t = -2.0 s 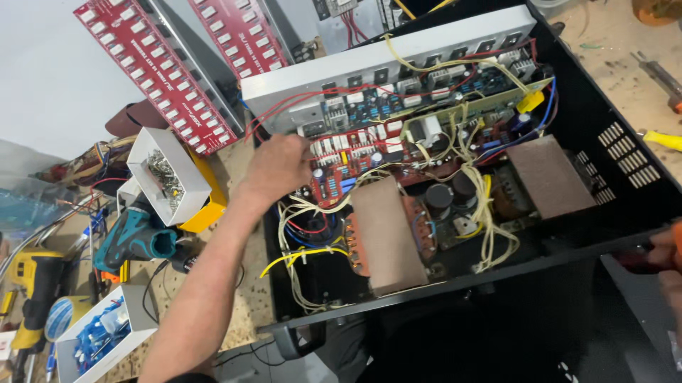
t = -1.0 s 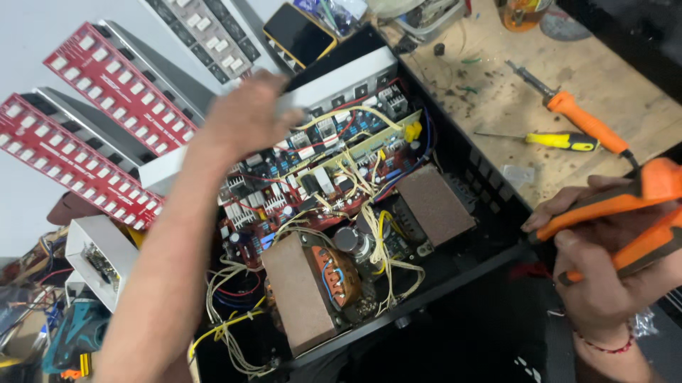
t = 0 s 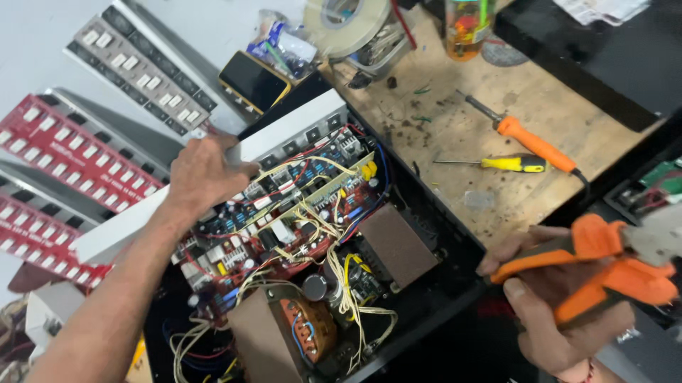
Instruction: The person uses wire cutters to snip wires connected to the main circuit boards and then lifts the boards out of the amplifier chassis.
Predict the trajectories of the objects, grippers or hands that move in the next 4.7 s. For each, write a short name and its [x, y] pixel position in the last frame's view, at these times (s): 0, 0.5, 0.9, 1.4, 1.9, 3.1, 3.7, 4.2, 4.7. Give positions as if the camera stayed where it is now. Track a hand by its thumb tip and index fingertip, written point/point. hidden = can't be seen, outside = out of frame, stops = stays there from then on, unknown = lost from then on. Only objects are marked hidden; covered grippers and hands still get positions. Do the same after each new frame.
orange-handled wire cutters: [607, 264] [597, 275] [609, 259] [608, 262] [617, 266] [598, 274] [592, 275] [605, 261] [601, 257]
circuit board assembly with aluminium heatsink: [256, 197] [258, 201] [265, 207] [272, 199] [272, 199] [275, 208] [277, 199] [278, 199] [269, 197]
left hand: [255, 172]/[237, 158] [252, 177]/[240, 179] [260, 183]/[243, 184] [328, 87]/[316, 105] [321, 102]/[328, 114] [329, 127]/[316, 117] [323, 109]/[322, 108] [341, 107]/[320, 108] [319, 93]/[310, 96]
right hand: [519, 274]/[541, 228] [499, 275]/[491, 265] [525, 270]/[580, 206] [527, 271]/[568, 222] [518, 278]/[508, 269] [511, 277]/[494, 266] [540, 266]/[491, 265] [520, 280]/[540, 234] [521, 281]/[536, 231]

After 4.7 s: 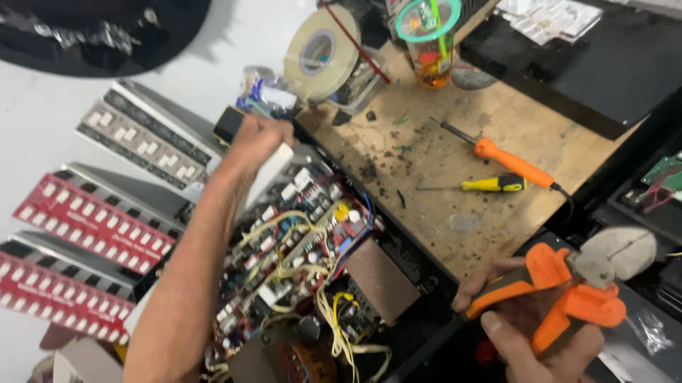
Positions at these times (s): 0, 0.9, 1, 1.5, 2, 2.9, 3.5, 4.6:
orange-handled wire cutters: [565, 287] [421, 191] [392, 184] [330, 165] [303, 185] [362, 151] [346, 160] [326, 173]
circuit board assembly with aluminium heatsink: [261, 239] [289, 231] stops
red and black wire pair: hidden hidden hidden hidden hidden [297, 168] [314, 162] [292, 170]
left hand: [294, 143]/[285, 148] [300, 141]/[286, 145] [303, 136]/[290, 145] [293, 136]/[280, 140] [280, 160]/[294, 153] [300, 168]/[303, 187] [307, 165]/[307, 180] [288, 182]/[291, 187]
right hand: [491, 315]/[503, 263] [429, 233]/[410, 200] [411, 218]/[416, 185] [346, 196]/[345, 174] [332, 197]/[314, 180] [387, 142]/[397, 135] [381, 138]/[378, 132] [329, 151]/[340, 150]

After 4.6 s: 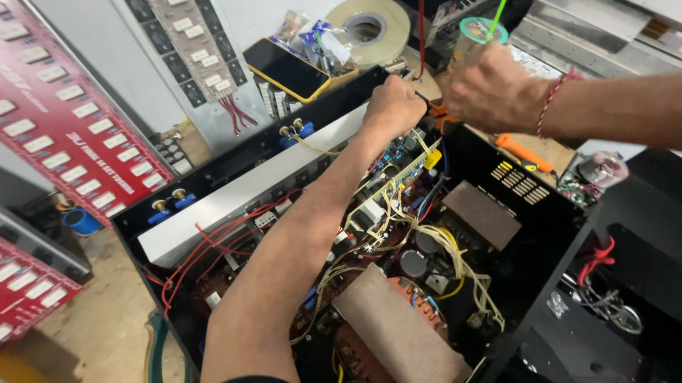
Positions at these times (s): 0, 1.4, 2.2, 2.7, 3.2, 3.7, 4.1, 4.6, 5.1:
orange-handled wire cutters: [440, 114] [447, 123] [450, 120] [452, 114] [451, 126] [459, 128] [445, 123] [454, 117] [462, 114]
red and black wire pair: [422, 98] [422, 112] [426, 110] [422, 107] [428, 113] [424, 119] [423, 114] [420, 109] [419, 107]
right hand: [462, 88]/[475, 89] [483, 125]/[476, 104] [475, 117]/[494, 101] [489, 127]/[484, 99] [484, 146]/[477, 105] [485, 154]/[499, 138] [474, 142]/[490, 129] [487, 125]/[494, 101] [499, 134]/[498, 111]

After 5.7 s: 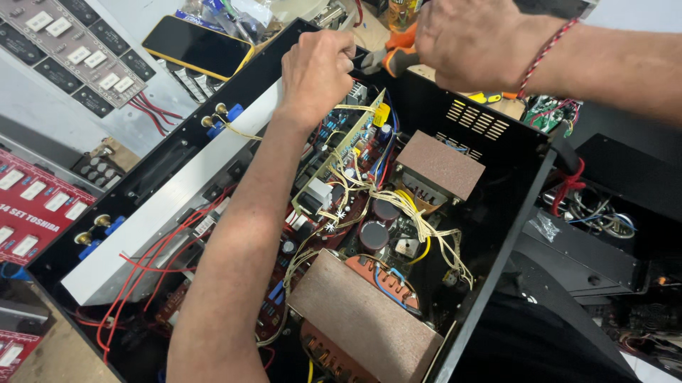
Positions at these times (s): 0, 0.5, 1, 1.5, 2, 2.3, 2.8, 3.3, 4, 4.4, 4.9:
orange-handled wire cutters: [401, 52] [387, 62] [402, 58] [392, 55] [376, 65] [387, 61] [522, 57] [457, 133] [459, 130] [475, 123] [475, 123]
circuit board assembly with aluminium heatsink: [234, 197] [234, 197] [234, 197] [234, 197] [234, 197] [234, 197] [234, 197] [234, 197] [281, 162] [277, 166] [255, 180]
red and black wire pair: [356, 57] [354, 60] [352, 67] [348, 64] [345, 64] [349, 59] [273, 82] [350, 45] [350, 45] [350, 45] hidden
left hand: [329, 65]/[342, 69] [331, 65]/[343, 65] [332, 55]/[345, 55] [314, 64]/[328, 66] [317, 57]/[339, 65] [322, 55]/[341, 60] [273, 13]/[276, 23] [197, 154]/[159, 117] [251, 161]/[234, 153] [189, 222]/[152, 194] [156, 246]/[120, 249]
right hand: [443, 59]/[448, 47] [427, 67]/[404, 18] [443, 64]/[412, 38] [435, 59]/[436, 41] [410, 62]/[417, 46] [424, 78]/[413, 34] [521, 82]/[544, 69] [466, 145]/[459, 122] [457, 132]/[455, 121] [415, 42]/[400, 16] [309, 95]/[300, 80]

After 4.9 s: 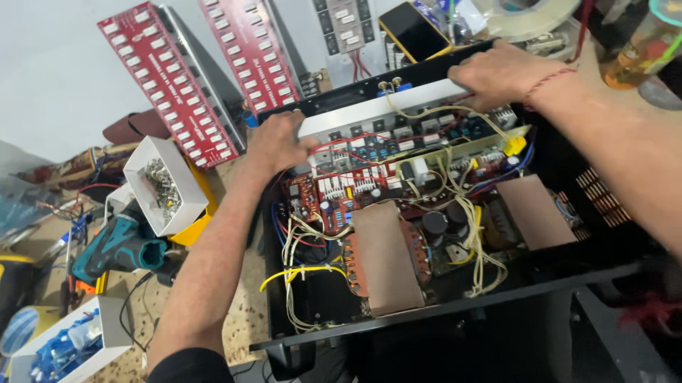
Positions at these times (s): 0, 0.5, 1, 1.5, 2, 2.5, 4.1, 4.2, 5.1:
circuit board assembly with aluminium heatsink: [389, 140] [395, 126] [364, 145] [348, 149] [392, 143] [393, 151] [466, 117] [459, 119] [417, 139]
red and black wire pair: hidden hidden hidden hidden [498, 85] [490, 77] hidden [489, 81] [458, 100]
left hand: [315, 145]/[299, 135] [320, 110]/[286, 103] [315, 119]/[282, 117] [291, 135]/[285, 114] [471, 105]/[457, 64] [462, 112]/[445, 99] outside outside [405, 129]/[400, 100]
right hand: [467, 105]/[468, 91] [473, 93]/[482, 75] [465, 97]/[469, 78] [468, 104]/[459, 83] [543, 81]/[535, 72] [529, 54]/[528, 61] [524, 27]/[553, 50] [513, 63]/[534, 73] [486, 90]/[489, 84]

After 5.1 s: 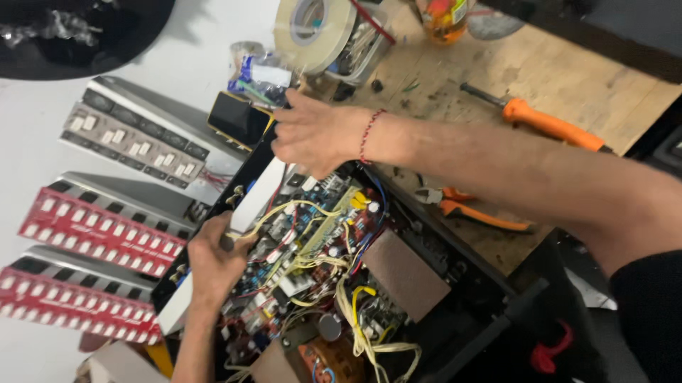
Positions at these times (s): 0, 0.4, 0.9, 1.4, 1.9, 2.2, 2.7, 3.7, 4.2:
circuit board assembly with aluminium heatsink: [272, 243] [273, 245] [275, 242] [277, 242] [262, 243] [271, 237] [254, 240] [241, 250] [238, 254]
red and black wire pair: [282, 183] [284, 168] [293, 150] [292, 151] [269, 144] [253, 139] [251, 143] [247, 153] [247, 153]
left hand: [261, 234]/[238, 213] [256, 231]/[240, 212] [251, 229]/[237, 213] [250, 234]/[239, 215] [228, 234]/[215, 222] [225, 232]/[211, 219] [223, 227]/[209, 211] [217, 224]/[204, 206] [219, 227]/[203, 202]
right hand: [296, 163]/[298, 152] [303, 153]/[305, 142] [286, 140]/[284, 100] [306, 130]/[299, 115] [309, 123]/[305, 112] [260, 112]/[274, 94] [285, 163]/[284, 129] [254, 110]/[257, 111] [413, 225]/[381, 219]

